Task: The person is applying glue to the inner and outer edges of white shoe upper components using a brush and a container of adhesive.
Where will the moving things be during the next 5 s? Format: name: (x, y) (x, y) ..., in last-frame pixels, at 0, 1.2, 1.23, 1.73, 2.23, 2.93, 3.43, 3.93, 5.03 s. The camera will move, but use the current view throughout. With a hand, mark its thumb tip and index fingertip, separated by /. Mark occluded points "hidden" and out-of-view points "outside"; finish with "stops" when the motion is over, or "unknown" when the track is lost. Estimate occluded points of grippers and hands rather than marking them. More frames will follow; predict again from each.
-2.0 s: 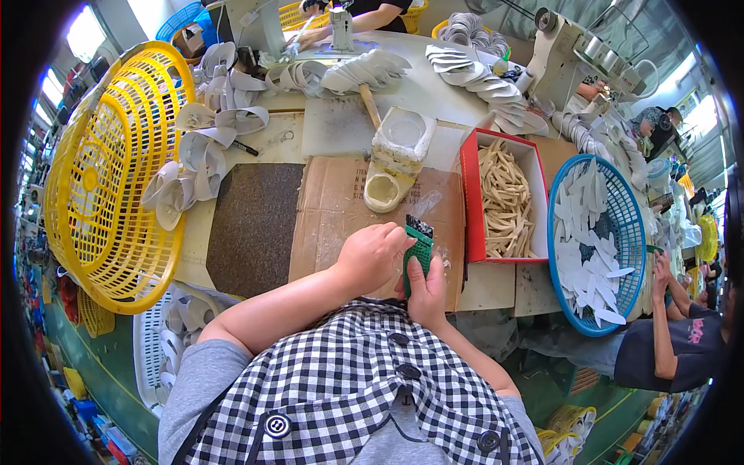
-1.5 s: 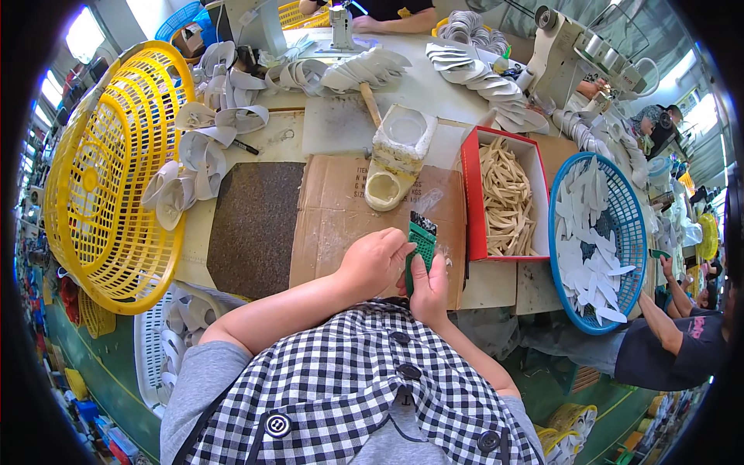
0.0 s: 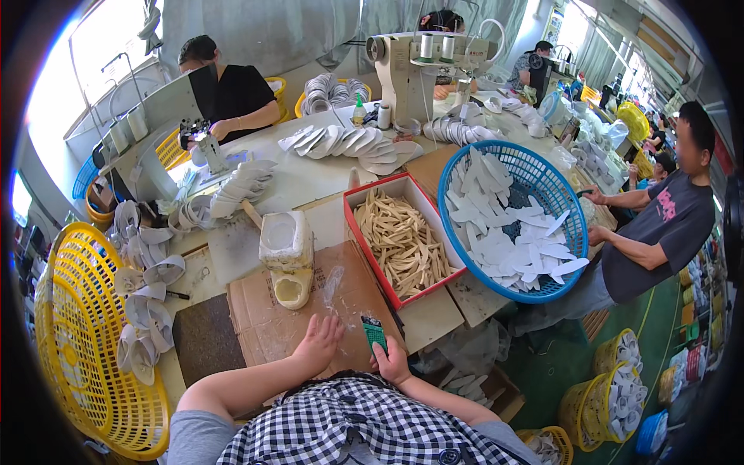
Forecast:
green glue brush: (374, 335) (380, 331) (380, 331) (379, 333) (374, 338) (327, 340) (332, 360) (338, 357) (380, 336)
left hand: (327, 346)/(337, 326) (312, 401)/(304, 377) (308, 401)/(298, 377) (294, 399)/(275, 376) (293, 397)/(275, 375) (317, 353)/(303, 336) (328, 356)/(323, 352) (333, 343)/(329, 345) (336, 329)/(337, 304)
right hand: (375, 344)/(375, 344) (379, 340)/(382, 344) (380, 340)/(382, 345) (378, 341)/(383, 345) (378, 345)/(380, 339) (336, 350)/(335, 345) (339, 364)/(335, 355) (343, 362)/(348, 359) (384, 344)/(380, 330)

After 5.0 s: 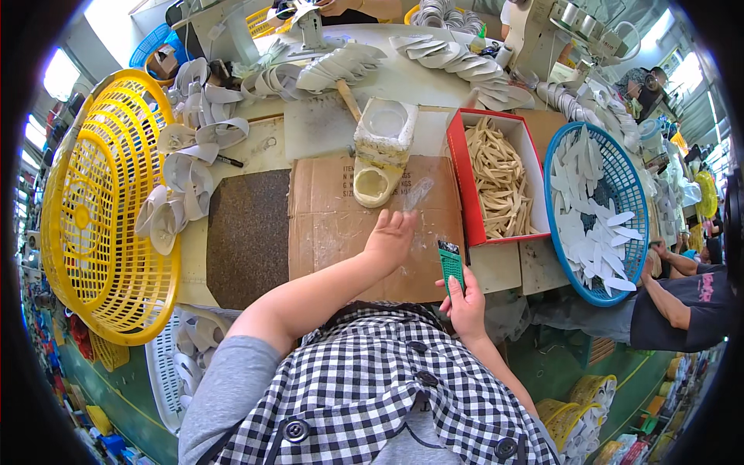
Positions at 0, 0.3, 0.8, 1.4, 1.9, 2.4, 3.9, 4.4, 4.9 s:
green glue brush: (451, 267) (449, 264) (425, 213) (420, 264) (423, 260) (404, 276) (417, 282) (414, 286) (441, 283)
left hand: (402, 243)/(412, 218) (376, 269)/(394, 251) (334, 243)/(326, 214) unknown
right hand: (454, 277)/(452, 261) (452, 271)/(449, 258) (435, 232)/(433, 207) (434, 276)/(423, 259) (426, 275)/(421, 266) (403, 288)/(396, 274) (421, 299)/(419, 288) (418, 300)/(416, 292) (440, 288)/(447, 287)

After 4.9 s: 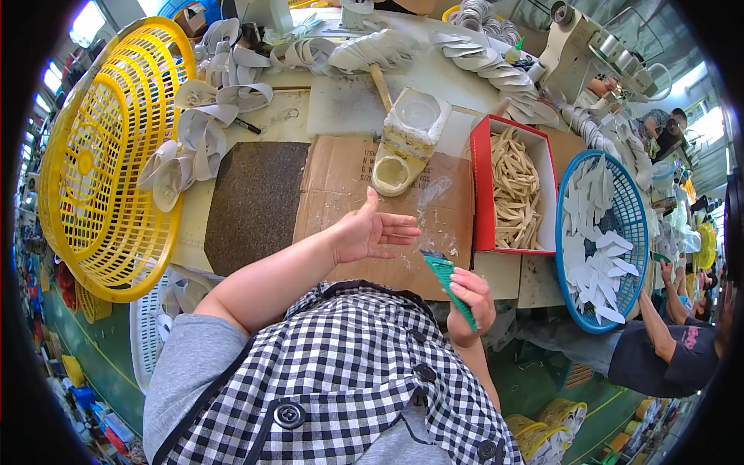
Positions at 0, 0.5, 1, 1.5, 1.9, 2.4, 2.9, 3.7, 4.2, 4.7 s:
green glue brush: (448, 282) (448, 266) (449, 265) (448, 263) (447, 263) (444, 268) (329, 216) (241, 199) (319, 173) (288, 165)
left hand: (377, 190)/(415, 222) (412, 266)/(426, 228) (372, 244)/(383, 225) (374, 261)/(398, 240) (358, 284)/(385, 266) (347, 303)/(378, 278) (344, 286)/(353, 246) (276, 221)/(307, 218) (263, 193)/(260, 215) (303, 223)/(317, 215)
right hand: (445, 287)/(454, 288) (455, 268)/(455, 267) (455, 266)/(456, 264) (454, 263)/(454, 261) (454, 264)/(455, 261) (451, 266)/(452, 263) (347, 216)/(344, 205) (251, 206)/(239, 197) (332, 163)/(329, 158) (290, 174)/(289, 161)

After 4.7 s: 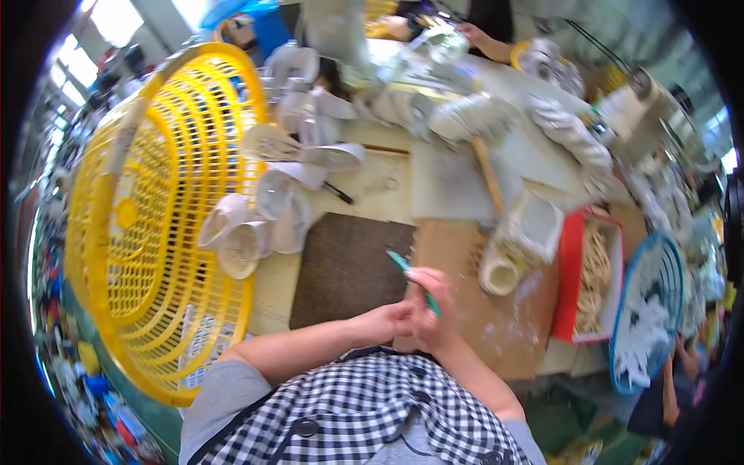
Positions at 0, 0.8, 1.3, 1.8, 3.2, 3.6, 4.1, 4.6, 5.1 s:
green glue brush: (412, 277) (440, 299) (441, 279) (425, 229) (444, 377) (442, 381) (436, 387) (416, 379) (432, 345)
white shoe upper: hidden (322, 112) (327, 225) (334, 249) (419, 329) (395, 348) (402, 358) (394, 339) (410, 359)
white shoe upper: hidden (328, 161) (377, 197) (337, 236) stops
left hand: (418, 328)/(428, 315) (321, 128)/(300, 123) (307, 238)/(331, 201) (252, 198)/(240, 158) (418, 347)/(425, 322) (382, 324)/(380, 312) (387, 305)/(378, 303) (387, 328)/(394, 322) (402, 345)/(408, 341)
right hand: (413, 286)/(415, 276) (446, 297)/(444, 291) (457, 274)/(451, 267) (420, 230)/(412, 217) (448, 335)/(439, 340) (426, 371)/(427, 345) (416, 387)/(417, 378) (407, 381)/(409, 369) (429, 347)/(436, 336)

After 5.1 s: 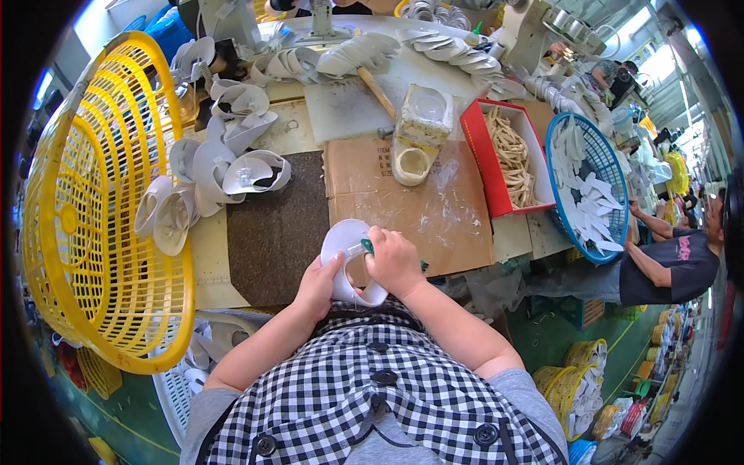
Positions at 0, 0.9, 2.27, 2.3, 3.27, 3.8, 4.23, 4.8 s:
green glue brush: (372, 248) (438, 162) (371, 208) (372, 201) (372, 204) (404, 204) (427, 160) (437, 175)
white shoe upper: (352, 262) (338, 211) (341, 206) (339, 206) (349, 213) (346, 216) (350, 223) (349, 224)
left hand: (341, 255)/(348, 254) (329, 219)/(326, 209) (329, 208)/(329, 195) (328, 210)/(328, 196) (337, 241)/(331, 234) (335, 248)/(332, 248) (334, 259)/(338, 250) (343, 228)/(333, 240)
right hand: (370, 252)/(372, 237) (439, 160)/(441, 151) (375, 197)/(376, 190) (376, 196)/(377, 189) (378, 194)/(376, 186) (403, 201)/(402, 194) (430, 154)/(431, 146) (447, 162)/(449, 157)

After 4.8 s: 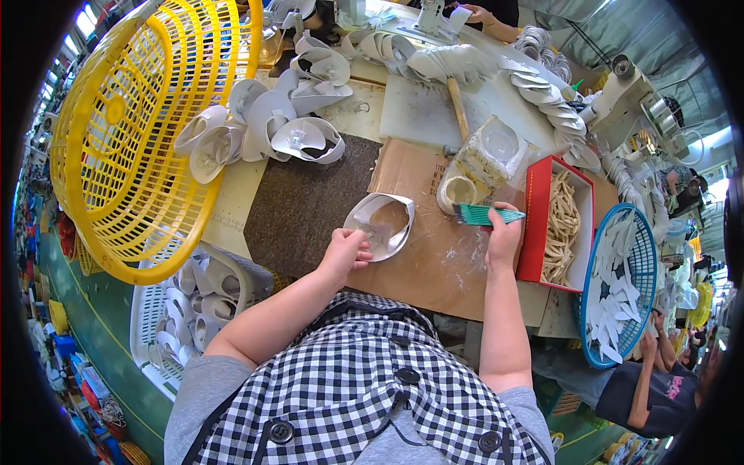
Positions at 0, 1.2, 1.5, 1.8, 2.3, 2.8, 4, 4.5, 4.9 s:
green glue brush: (484, 215) (378, 210) (395, 233) (401, 229) (384, 256) (416, 254) (481, 195) (425, 203) (426, 276)
white shoe upper: (379, 226) (379, 226) (381, 226) (383, 228) (386, 232) (392, 232) (405, 200) (397, 235) (388, 219)
left hand: (372, 226)/(357, 234) (360, 239)/(363, 239) (358, 240)/(363, 241) (360, 243)/(364, 245) (356, 242)/(363, 244) (358, 236)/(359, 231) (383, 224)/(398, 212) (373, 227)/(392, 229) (351, 196)/(394, 206)
right hand: (498, 206)/(502, 202) (383, 217)/(379, 206) (397, 237)/(390, 230) (405, 234)/(400, 220) (388, 266)/(382, 255) (416, 258)/(413, 246) (485, 191)/(487, 186) (427, 198)/(428, 191) (429, 294)/(418, 287)

